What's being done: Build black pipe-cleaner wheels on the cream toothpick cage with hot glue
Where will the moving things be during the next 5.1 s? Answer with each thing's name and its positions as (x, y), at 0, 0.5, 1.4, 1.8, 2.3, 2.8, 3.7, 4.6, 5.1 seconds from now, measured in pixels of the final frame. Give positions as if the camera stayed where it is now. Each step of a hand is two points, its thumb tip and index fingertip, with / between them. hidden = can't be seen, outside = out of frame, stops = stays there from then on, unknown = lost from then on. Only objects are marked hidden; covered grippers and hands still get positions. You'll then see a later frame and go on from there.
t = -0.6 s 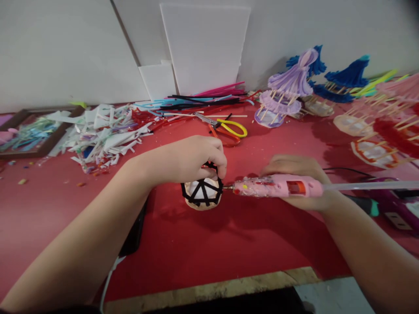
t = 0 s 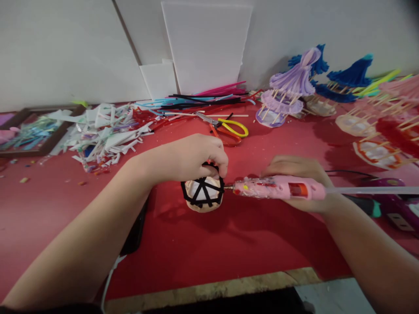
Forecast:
pink hot glue gun: (283, 188) (279, 193) (280, 194) (284, 196) (281, 197) (279, 195) (287, 190) (280, 184) (282, 184)
cream toothpick cage with black pipe-cleaner wheel: (203, 186) (202, 186) (201, 186) (200, 186) (200, 186) (200, 186) (218, 188) (222, 185) (224, 186)
left hand: (215, 173)/(219, 181) (212, 171)/(215, 181) (212, 168)/(213, 180) (212, 169)/(214, 178) (216, 171)/(216, 178) (215, 170)/(216, 179) (212, 166)/(214, 169) (211, 163)/(217, 166) (212, 163)/(218, 167)
right hand: (273, 190)/(265, 184) (278, 184)/(259, 179) (274, 178)/(260, 175) (279, 181)/(260, 177) (274, 183)/(260, 178) (278, 185)/(258, 179) (285, 177)/(272, 174) (277, 177)/(269, 171) (280, 179)/(272, 173)

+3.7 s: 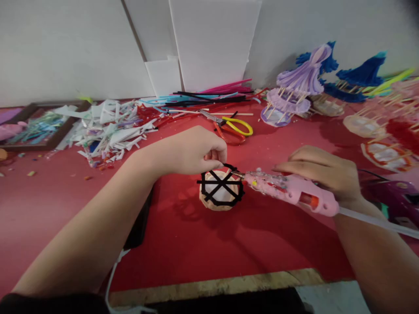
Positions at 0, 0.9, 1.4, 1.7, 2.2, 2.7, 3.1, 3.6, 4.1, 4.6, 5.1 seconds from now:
pink hot glue gun: (293, 189) (286, 183) (288, 183) (301, 178) (305, 177) (306, 176) (285, 172) (281, 172) stops
cream toothpick cage with black pipe-cleaner wheel: (221, 186) (225, 183) (227, 184) (227, 182) (231, 178) (231, 177) (231, 177) (234, 178) (234, 178) (234, 179) (235, 174)
left hand: (217, 163)/(219, 167) (215, 160)/(222, 164) (217, 161)/(222, 164) (216, 159)/(221, 162) (222, 159)/(225, 158) (220, 155)/(222, 157) (218, 156)/(217, 161) (224, 156)/(220, 162) (223, 155)/(220, 163) (222, 156)/(219, 162) (220, 152)/(220, 159)
right hand: (291, 176)/(277, 173) (283, 176)/(275, 170) (285, 178)/(277, 172) (286, 176)/(284, 169) (286, 175)/(288, 168) (284, 175)/(288, 167) (278, 173)/(278, 168) (275, 175)/(275, 168) (276, 176)/(275, 170) (277, 175)/(275, 170) (273, 175)/(274, 167)

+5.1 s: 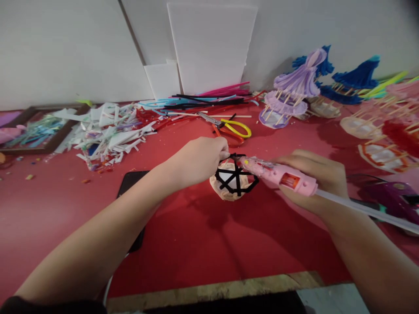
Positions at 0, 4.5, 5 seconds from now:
pink hot glue gun: (277, 174) hidden (315, 160)
cream toothpick cage with black pipe-cleaner wheel: (234, 176) (229, 195) (219, 191)
left hand: (219, 155)/(219, 161) (228, 164)/(230, 169) (225, 162)/(228, 165)

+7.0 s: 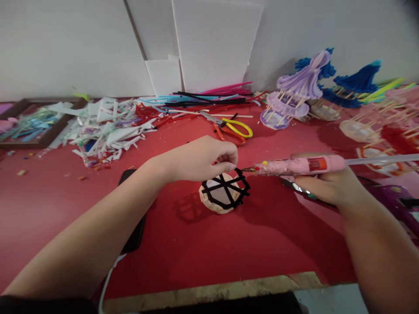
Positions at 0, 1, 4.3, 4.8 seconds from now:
left hand: (228, 167)/(228, 171) (228, 167)/(229, 172) (210, 205)/(206, 157) (212, 206)/(208, 158)
right hand: (289, 176)/(291, 176) (287, 176)/(283, 173) unknown

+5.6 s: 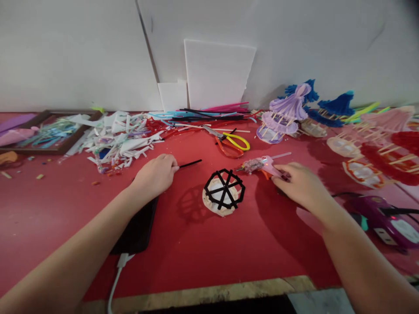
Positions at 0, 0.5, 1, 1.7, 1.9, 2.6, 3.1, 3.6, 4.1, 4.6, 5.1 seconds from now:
pink hot glue gun: (264, 164) (263, 161) (263, 161) (263, 161) (263, 161) (263, 161) (263, 161) (263, 161) (263, 161) (264, 162) (297, 170)
short black pipe-cleaner piece: (187, 165) (233, 173) (232, 175) (227, 185) (227, 185) (226, 186) (229, 188) (229, 187) stops
left hand: (176, 165)/(177, 169) (218, 170)/(215, 172) (219, 168)/(213, 163) (211, 174)/(197, 169) (211, 176)/(195, 170) (210, 178)/(197, 170) (211, 190)/(200, 178) (214, 188)/(203, 180) (215, 188)/(200, 180) stops
right hand: (272, 175)/(273, 171) (253, 175)/(251, 176) (249, 181)/(248, 181) (246, 190)/(253, 200) (246, 189)/(254, 200) (245, 191)/(252, 202) (246, 184)/(251, 193) (242, 184)/(249, 195) (251, 180)/(252, 184) (269, 171)/(271, 173) (287, 183)/(299, 193)

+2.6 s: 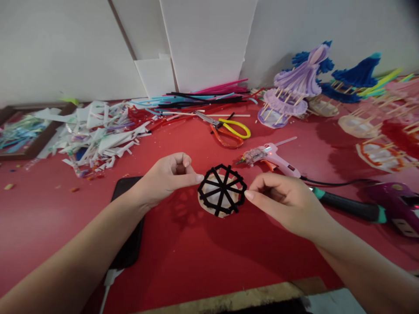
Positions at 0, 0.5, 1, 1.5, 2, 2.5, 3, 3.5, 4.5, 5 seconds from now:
pink hot glue gun: (266, 152) (266, 152) (266, 152) (266, 152) (267, 152) (308, 162) (323, 192) (315, 196) (312, 187) (319, 193)
left hand: (204, 178)/(187, 169) (205, 193)/(191, 179) (209, 191)/(195, 182) stops
right hand: (245, 191)/(254, 203) (247, 183)/(253, 192) (242, 184)/(251, 195) (253, 176)/(254, 180) (272, 162)/(274, 164) (294, 177)/(308, 186) (299, 196)/(296, 191) (297, 198)/(292, 190) (299, 187)/(296, 183) (299, 191)/(293, 187)

